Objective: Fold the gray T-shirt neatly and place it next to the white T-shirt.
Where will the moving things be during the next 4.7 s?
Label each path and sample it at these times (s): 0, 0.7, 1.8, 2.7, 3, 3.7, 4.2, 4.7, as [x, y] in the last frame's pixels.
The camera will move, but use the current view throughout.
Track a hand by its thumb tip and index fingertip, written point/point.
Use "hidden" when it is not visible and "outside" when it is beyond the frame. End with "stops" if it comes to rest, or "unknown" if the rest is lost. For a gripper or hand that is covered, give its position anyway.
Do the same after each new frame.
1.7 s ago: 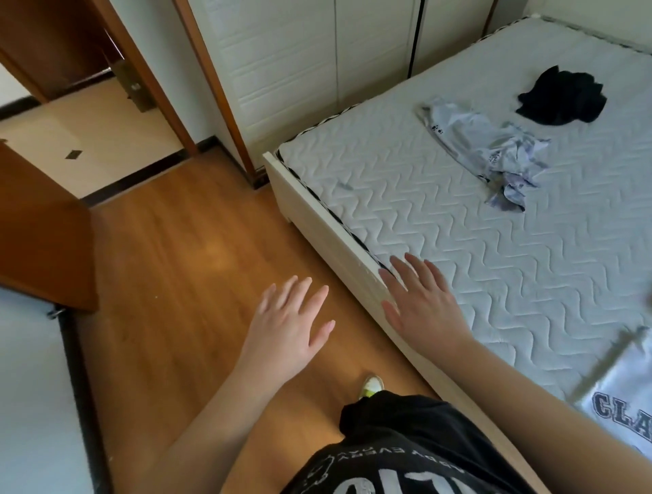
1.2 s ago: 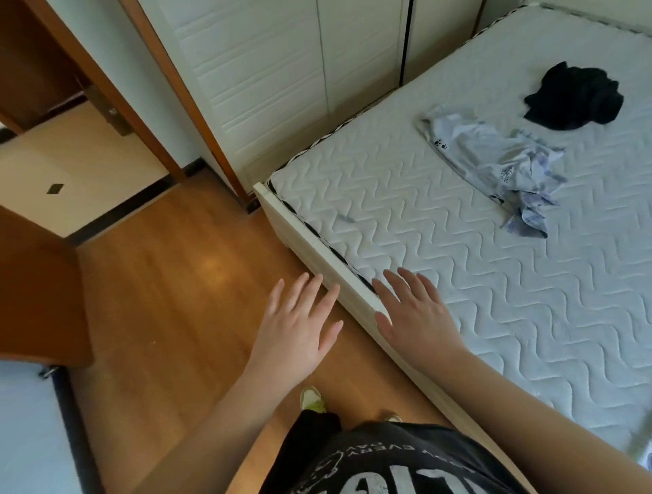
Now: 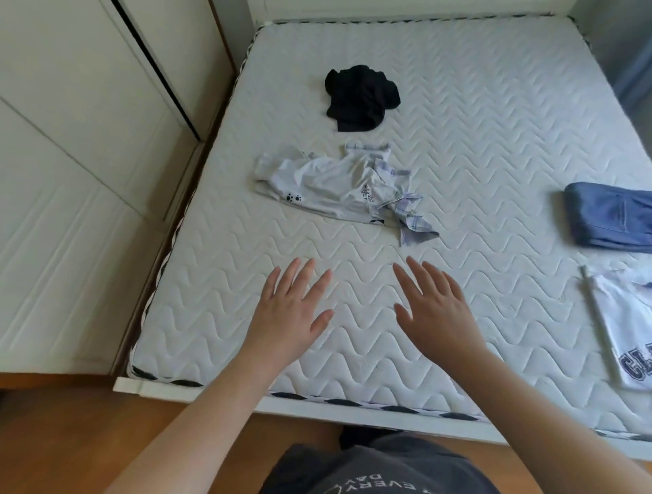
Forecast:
gray T-shirt with plaid trim: [341, 188] [341, 188] [338, 187] [350, 274] [344, 269] [349, 266] [364, 270] [361, 270]
left hand: [327, 308]/[324, 270] [287, 220]/[289, 198] [307, 208]/[314, 207] [332, 320]/[337, 315] [277, 286]/[263, 275] [301, 280]/[302, 277] [316, 276]/[308, 276] [311, 273]/[309, 275]
right hand: [398, 305]/[400, 266] [328, 217]/[331, 194] [357, 212]/[354, 207] [379, 293]/[378, 287] [309, 267]/[302, 261] [329, 270]/[327, 275] [375, 286]/[374, 291] [373, 293]/[370, 299]

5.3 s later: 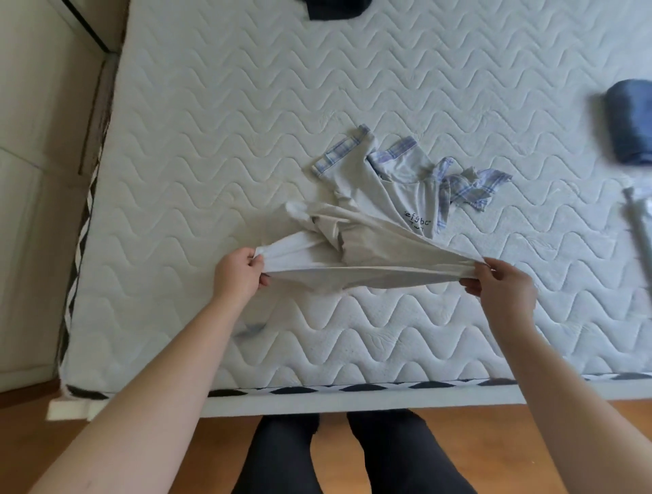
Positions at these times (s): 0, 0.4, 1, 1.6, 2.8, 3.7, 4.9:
gray T-shirt with plaid trim: [377, 229] [387, 253] [375, 256] [376, 253] [402, 22] outside [343, 246]
left hand: [257, 259]/[264, 262] [284, 311]/[288, 315] [290, 267]/[284, 265] [255, 262]/[263, 262] unknown
right hand: [485, 268]/[477, 260] [514, 328]/[502, 321] [446, 325]/[434, 322] [512, 299]/[499, 288] unknown

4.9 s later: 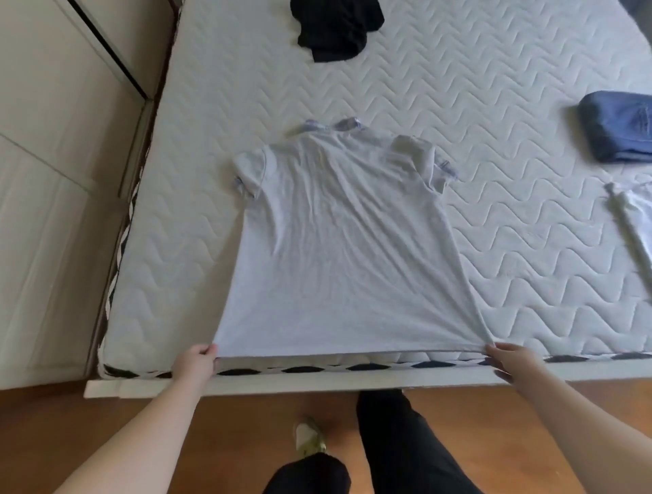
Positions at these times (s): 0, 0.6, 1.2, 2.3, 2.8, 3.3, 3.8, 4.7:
gray T-shirt with plaid trim: [346, 242] [346, 249] [355, 239] [355, 239] [355, 239] [355, 239] [350, 234] [337, 217]
left hand: [215, 347]/[216, 353] [232, 370]/[226, 375] [278, 318]/[272, 301] [298, 248]/[289, 230] [300, 250]/[292, 232] [235, 191]/[233, 180] [248, 186]/[246, 192] [232, 174]/[220, 172]
right hand: [486, 350]/[486, 349] [474, 365]/[480, 369] [436, 306]/[444, 294] [282, 185]/[282, 165] [277, 180]/[283, 162] [280, 182]/[276, 164] stops

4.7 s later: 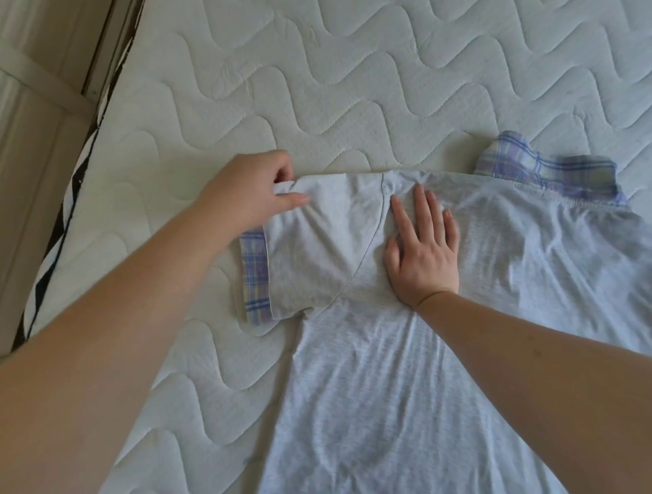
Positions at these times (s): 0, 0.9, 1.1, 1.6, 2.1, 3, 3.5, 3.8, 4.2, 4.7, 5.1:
gray T-shirt with plaid trim: [489, 372] [488, 385] [486, 385] [486, 387] [477, 388] [477, 388] [477, 388] [477, 388] [492, 373] [482, 367] [496, 370]
left hand: [306, 199]/[282, 189] [294, 310]/[308, 290] [290, 313]/[305, 285] [292, 297]/[301, 277] [329, 306]/[326, 288] [374, 231]/[379, 183] [478, 295]/[482, 254] [620, 334]/[631, 297] [651, 330]/outside [647, 333]/outside [643, 332]/[647, 289]
right hand: [396, 237]/[401, 196] [396, 236]/[402, 195] [396, 235]/[401, 194] [396, 235]/[402, 194] [395, 236]/[401, 195] [397, 236]/[411, 195] [538, 293]/[563, 246] outside outside outside outside

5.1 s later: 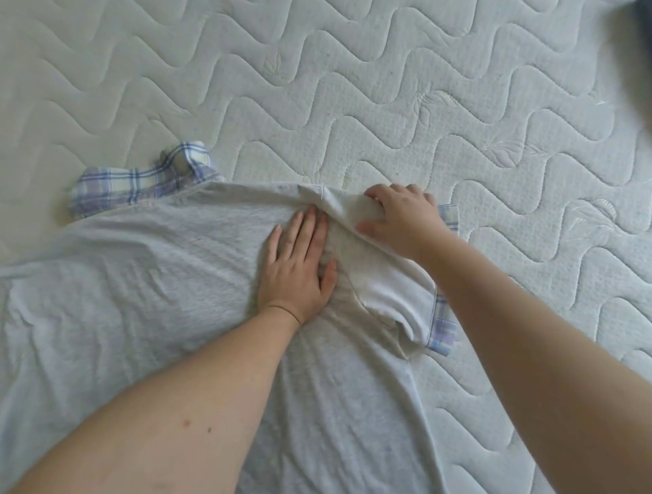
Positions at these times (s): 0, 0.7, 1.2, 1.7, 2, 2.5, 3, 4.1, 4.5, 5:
gray T-shirt with plaid trim: [219, 372] [220, 371] [218, 373] [217, 371] [215, 370] [214, 388] [225, 392] [213, 366] [211, 372] [220, 385]
left hand: [331, 258]/[317, 217] [329, 261]/[319, 217] [328, 262]/[316, 233] [328, 263]/[318, 231] [328, 263]/[319, 217] [329, 259]/[319, 214] [328, 255]/[311, 212] [324, 254]/[313, 216] [333, 260]/[324, 216] [340, 260]/[330, 213]
right hand: [358, 218]/[365, 196] [325, 197]/[330, 181] [246, 190]/[258, 178] [257, 162]/[271, 157] [305, 195]/[319, 181] [394, 276]/[402, 289] [388, 326]/[397, 321] [332, 172]/[340, 175] [356, 314]/[379, 291] [405, 283]/[448, 284]

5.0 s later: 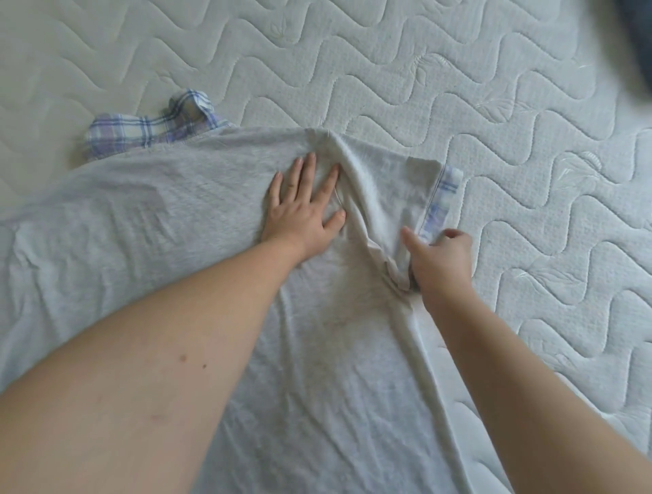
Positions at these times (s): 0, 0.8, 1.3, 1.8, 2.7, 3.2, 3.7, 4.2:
gray T-shirt with plaid trim: [224, 331] [174, 358] [169, 351] [183, 330] [179, 342] [190, 376] [186, 383] [184, 428]
left hand: [342, 209]/[333, 165] [177, 141]/[246, 191] [211, 184]/[218, 194] [266, 139]/[273, 135] [248, 191]/[230, 173] [303, 339]/[292, 368] [335, 396]/[334, 402] [335, 441]/[331, 472]
right hand: [405, 225]/[446, 231] [220, 268]/[190, 216] [183, 298]/[196, 256] [282, 343]/[285, 345] [300, 357]/[314, 354] [359, 455]/[358, 438] outside outside

